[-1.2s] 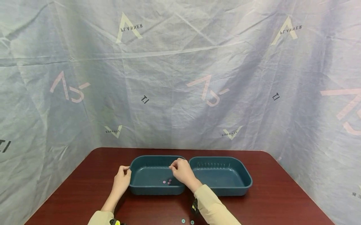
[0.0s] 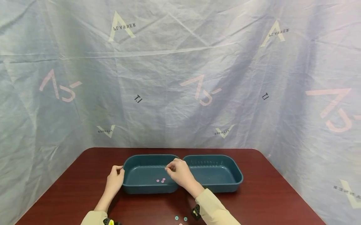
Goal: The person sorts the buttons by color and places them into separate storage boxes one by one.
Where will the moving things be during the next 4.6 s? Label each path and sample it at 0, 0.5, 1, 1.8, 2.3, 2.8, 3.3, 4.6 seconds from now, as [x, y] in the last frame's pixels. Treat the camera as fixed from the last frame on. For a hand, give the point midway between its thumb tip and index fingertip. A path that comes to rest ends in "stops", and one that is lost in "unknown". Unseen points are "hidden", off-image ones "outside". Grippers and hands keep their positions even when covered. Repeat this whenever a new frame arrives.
right hand: [166, 170] [169, 175] [173, 182] [176, 193] [181, 198] [181, 205] [179, 213] outside

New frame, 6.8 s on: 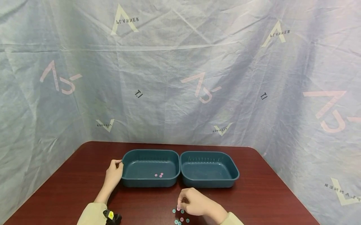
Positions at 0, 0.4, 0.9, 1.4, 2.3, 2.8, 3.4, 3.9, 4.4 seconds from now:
small pink button: [179, 209] [178, 203] [175, 194] [173, 188] [170, 177] [168, 173] [168, 171] [166, 169] [167, 177]
right hand: [179, 208] [179, 202] [176, 193] [174, 188] [171, 176] [169, 173] [168, 171] [167, 169] [167, 167]

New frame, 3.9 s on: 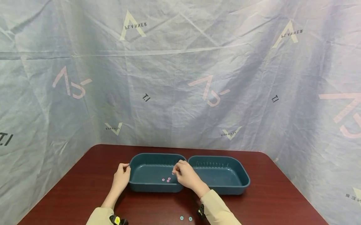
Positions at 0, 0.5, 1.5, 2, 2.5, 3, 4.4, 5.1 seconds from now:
small pink button: [173, 173] [174, 182] stops
right hand: [174, 173] [174, 171] [174, 173] [177, 177] [178, 181] [178, 186] [184, 207] [187, 216]

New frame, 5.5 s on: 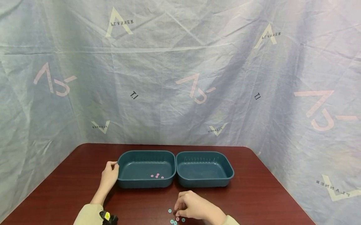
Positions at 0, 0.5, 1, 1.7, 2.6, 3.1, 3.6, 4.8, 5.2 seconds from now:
small pink button: [178, 219] [178, 219] [178, 219] [177, 216] [173, 192] [169, 176] [165, 171] [163, 166] [163, 166]
right hand: [176, 214] [176, 220] [177, 221] [177, 215] [173, 192] [168, 176] [166, 171] [163, 166] [163, 166]

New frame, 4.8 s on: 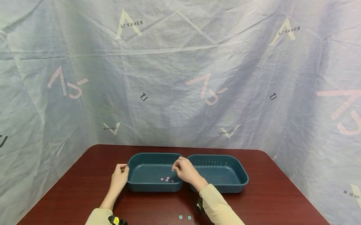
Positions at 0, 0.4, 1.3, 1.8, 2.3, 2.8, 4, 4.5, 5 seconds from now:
small pink button: [173, 170] [173, 170] [173, 177] stops
right hand: [173, 169] [173, 169] [172, 170] [174, 171] [175, 175] [177, 183] [182, 201] [183, 209] [185, 219]

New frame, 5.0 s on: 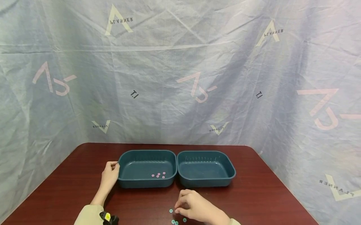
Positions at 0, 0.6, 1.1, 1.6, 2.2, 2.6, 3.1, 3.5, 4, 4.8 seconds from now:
small pink button: hidden hidden hidden hidden hidden [184, 223] [182, 215] [182, 204] [178, 191] [171, 175]
right hand: [175, 212] [179, 223] outside outside [182, 222] [183, 221] [181, 214] [182, 203] [178, 191] [171, 174]

